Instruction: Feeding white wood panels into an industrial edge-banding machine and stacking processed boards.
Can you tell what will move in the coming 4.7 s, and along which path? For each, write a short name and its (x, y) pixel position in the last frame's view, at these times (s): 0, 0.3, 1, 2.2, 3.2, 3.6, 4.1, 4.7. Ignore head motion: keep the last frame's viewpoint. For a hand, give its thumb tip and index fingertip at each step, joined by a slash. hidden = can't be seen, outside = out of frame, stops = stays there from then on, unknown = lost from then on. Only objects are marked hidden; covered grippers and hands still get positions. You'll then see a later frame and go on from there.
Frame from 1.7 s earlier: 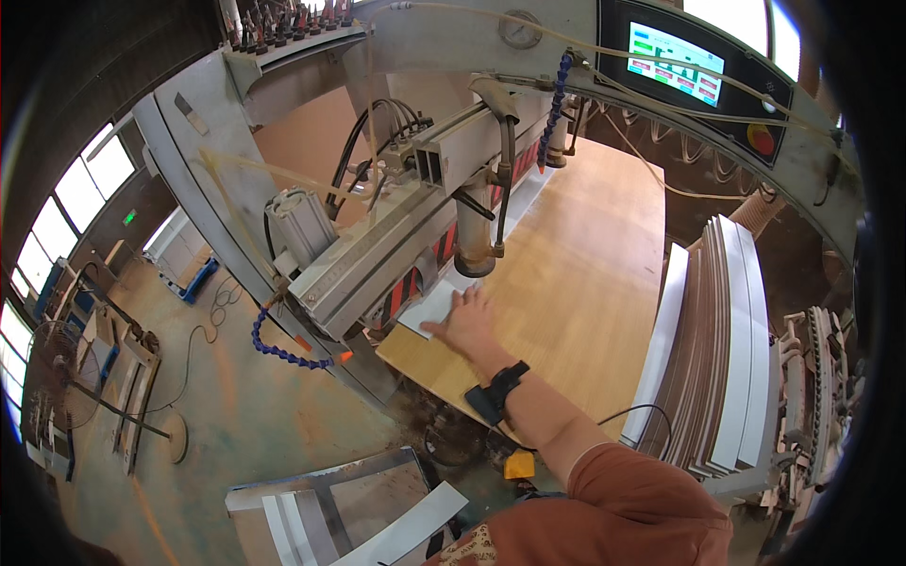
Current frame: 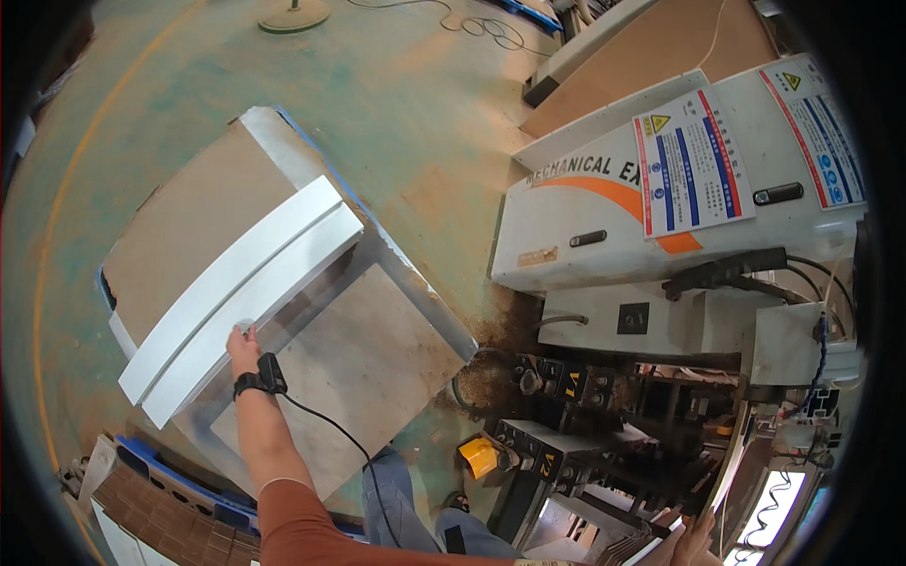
long white wood panel: (249, 301) outside stops
long white wood panel: hidden hidden (744, 399) (744, 399) (668, 416) (581, 525) (453, 442) (377, 453)
long white wood panel: (677, 552) (677, 552) (677, 552) (715, 532) (743, 485) (757, 415) (755, 421) (761, 423)
left hand: (235, 325)/(241, 326) (270, 351)/(274, 354) (461, 400)/(469, 388) (730, 431)/(721, 409) (593, 411)/(592, 391) (474, 535)/(496, 546) (330, 448)/(347, 453) (300, 448)/(318, 438)
right hand: (693, 518)/(710, 512) (682, 528)/(705, 516) (633, 548)/(632, 559) (686, 557)/(683, 551) (733, 510)/(735, 501) (730, 413)/(729, 411) (736, 421)/(739, 418) (734, 421)/(741, 423)

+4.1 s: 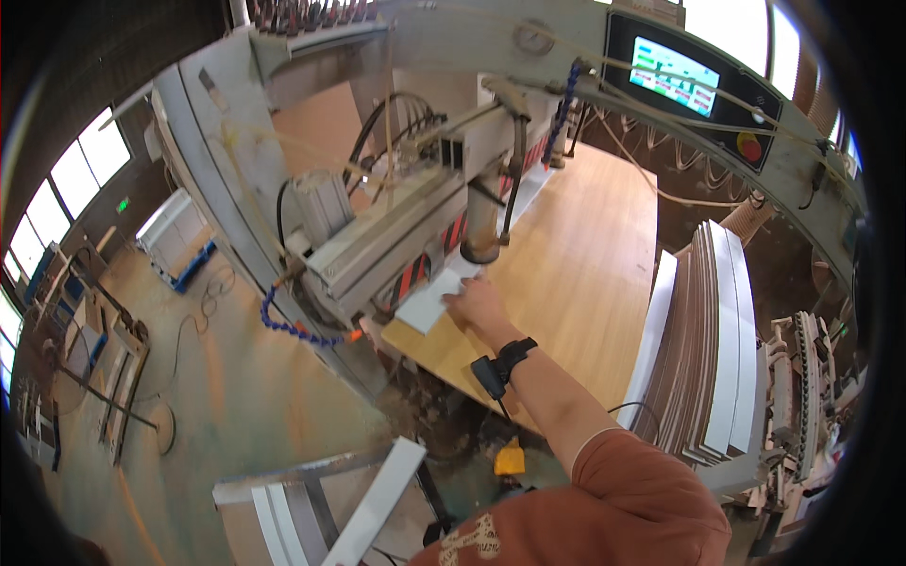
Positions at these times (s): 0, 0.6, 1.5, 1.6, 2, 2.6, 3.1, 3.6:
long white wood panel: (365, 521) (323, 556) (254, 564) (255, 558) (262, 554) (252, 516) stops
long white wood panel: (488, 241) (495, 230) hidden hidden hidden (517, 228) stops
left hand: outside/(346, 564) outside outside outside outside (398, 513)/(409, 507) (339, 506)/(329, 492) (444, 330)/(446, 326)
right hand: (449, 299)/(462, 281) (444, 307)/(465, 281) (512, 378)/(526, 363) (517, 375)/(529, 363) (525, 378)/(531, 368) (584, 370)/(584, 359) (605, 408)/(641, 393) (640, 398)/(642, 396)

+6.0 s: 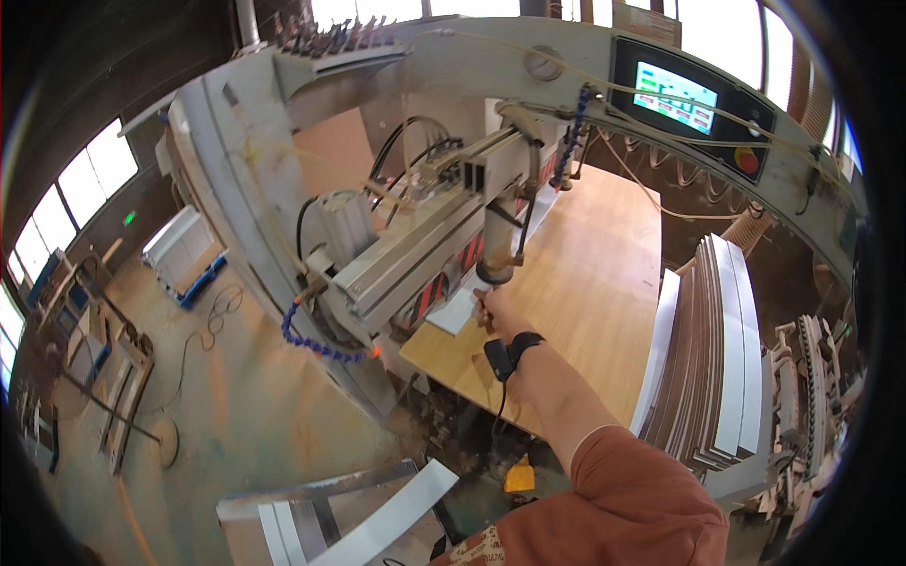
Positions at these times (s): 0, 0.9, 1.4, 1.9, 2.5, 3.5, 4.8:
long white wood panel: (382, 526) outside outside outside stops
long white wood panel: (507, 252) hidden hidden hidden (513, 241) (513, 241) (471, 318)
long white wood panel: (660, 347) (660, 347) (660, 347) (660, 347) (660, 347) (676, 345) (610, 292)
left hand: outside outside outside outside (364, 533)/(364, 526) (483, 358)/(480, 354) (365, 443)/(365, 439)
right hand: (478, 292)/(483, 291) (553, 350)/(559, 369) (548, 368)/(559, 368) (560, 350)/(564, 373) (653, 378)/(652, 385) (659, 403)/(658, 399) (626, 339)/(626, 323)

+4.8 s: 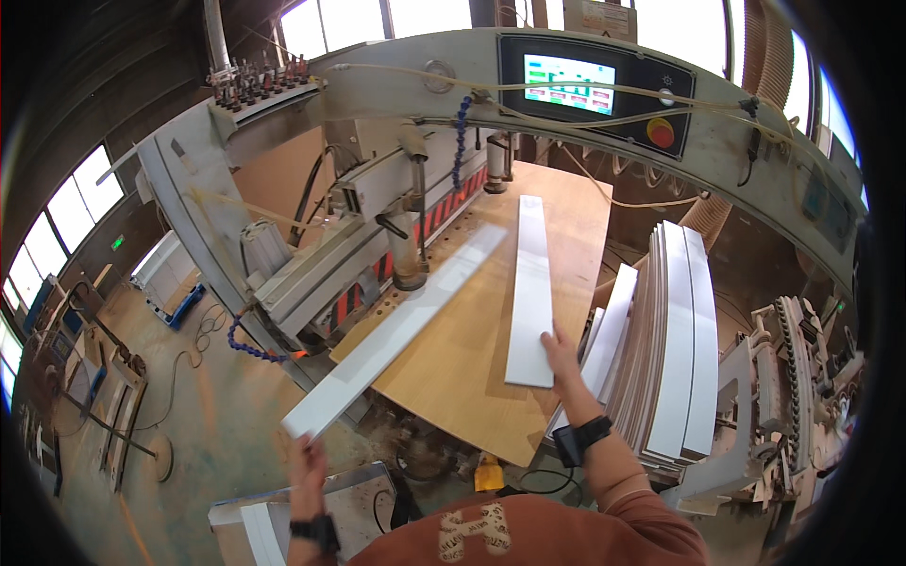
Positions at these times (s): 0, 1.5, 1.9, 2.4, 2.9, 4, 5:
long white wood panel: (403, 324) (320, 557) outside outside (316, 560) (320, 565) (315, 543)
long white wood panel: (532, 289) (426, 258) (431, 262) hidden hidden hidden hidden
left hand: (302, 438)/(303, 434) outside outside outside outside outside (412, 546)/(415, 545)
right hand: (542, 335)/(545, 319) (379, 335)/(403, 330) (402, 330)/(419, 322) (441, 343)/(449, 357) (451, 314)/(464, 326) (460, 308)/(471, 307) (458, 346)/(462, 369)

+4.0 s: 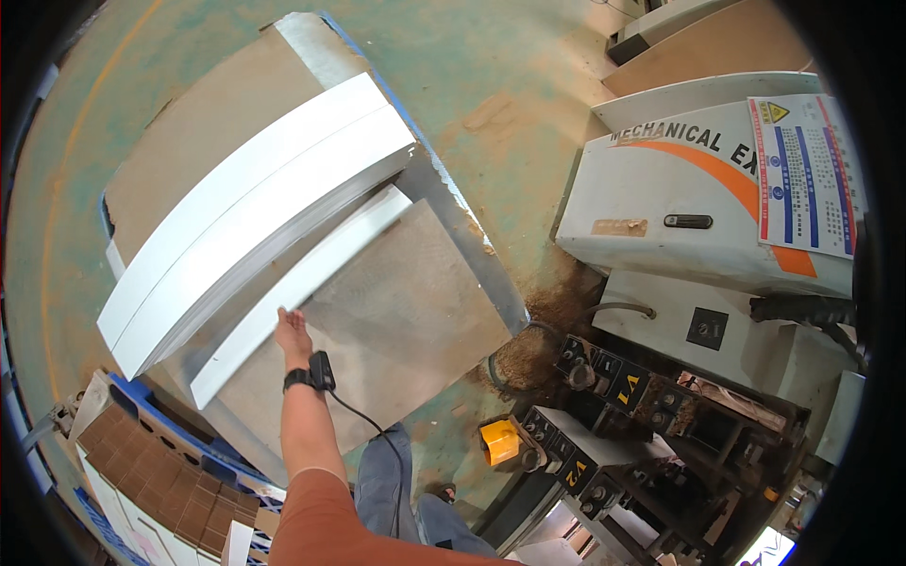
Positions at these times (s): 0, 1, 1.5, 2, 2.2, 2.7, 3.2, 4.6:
long white wood panel: (293, 287) (338, 255) stops
long white wood panel: hidden hidden (786, 484) (786, 484) (786, 484) (782, 486) outside (377, 523)
long white wood panel: hidden hidden outside outside outside outside (776, 471) (778, 496)
left hand: (282, 310)/(290, 313) (406, 429)/(406, 423) (639, 472)/(634, 437) (783, 465)/(777, 462) (777, 469)/(777, 453) (763, 491)/(765, 480) unknown
right hand: (755, 558)/(749, 558) outside outside outside outside outside (756, 495)/(754, 492) (756, 499)/(762, 496)

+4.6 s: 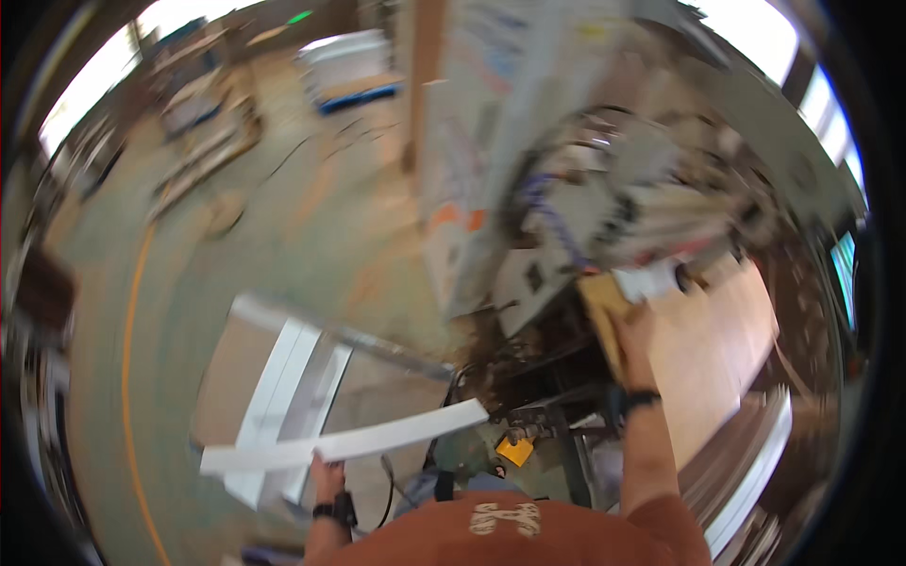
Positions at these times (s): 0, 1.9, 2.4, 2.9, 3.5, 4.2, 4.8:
long white wood panel: (340, 444) (333, 385) stops
long white wood panel: (687, 273) (680, 262) (680, 262) (680, 262) (680, 262) (625, 303) (456, 447)
long white wood panel: (728, 424) (728, 424) (728, 424) (713, 436) (767, 430) (751, 369) (693, 266)
left hand: (324, 453)/(327, 447) (428, 455)/(438, 460) (348, 408)/(358, 410) (418, 338)/(425, 340) (623, 299)/(598, 279) (464, 341)/(468, 339) (344, 439)/(338, 429)
right hand: (610, 314)/(637, 301) (621, 384)/(629, 372) (680, 445)/(687, 448) (625, 466)/(654, 477) (685, 476)/(682, 471) (699, 401)/(707, 387) (610, 284)/(620, 282)

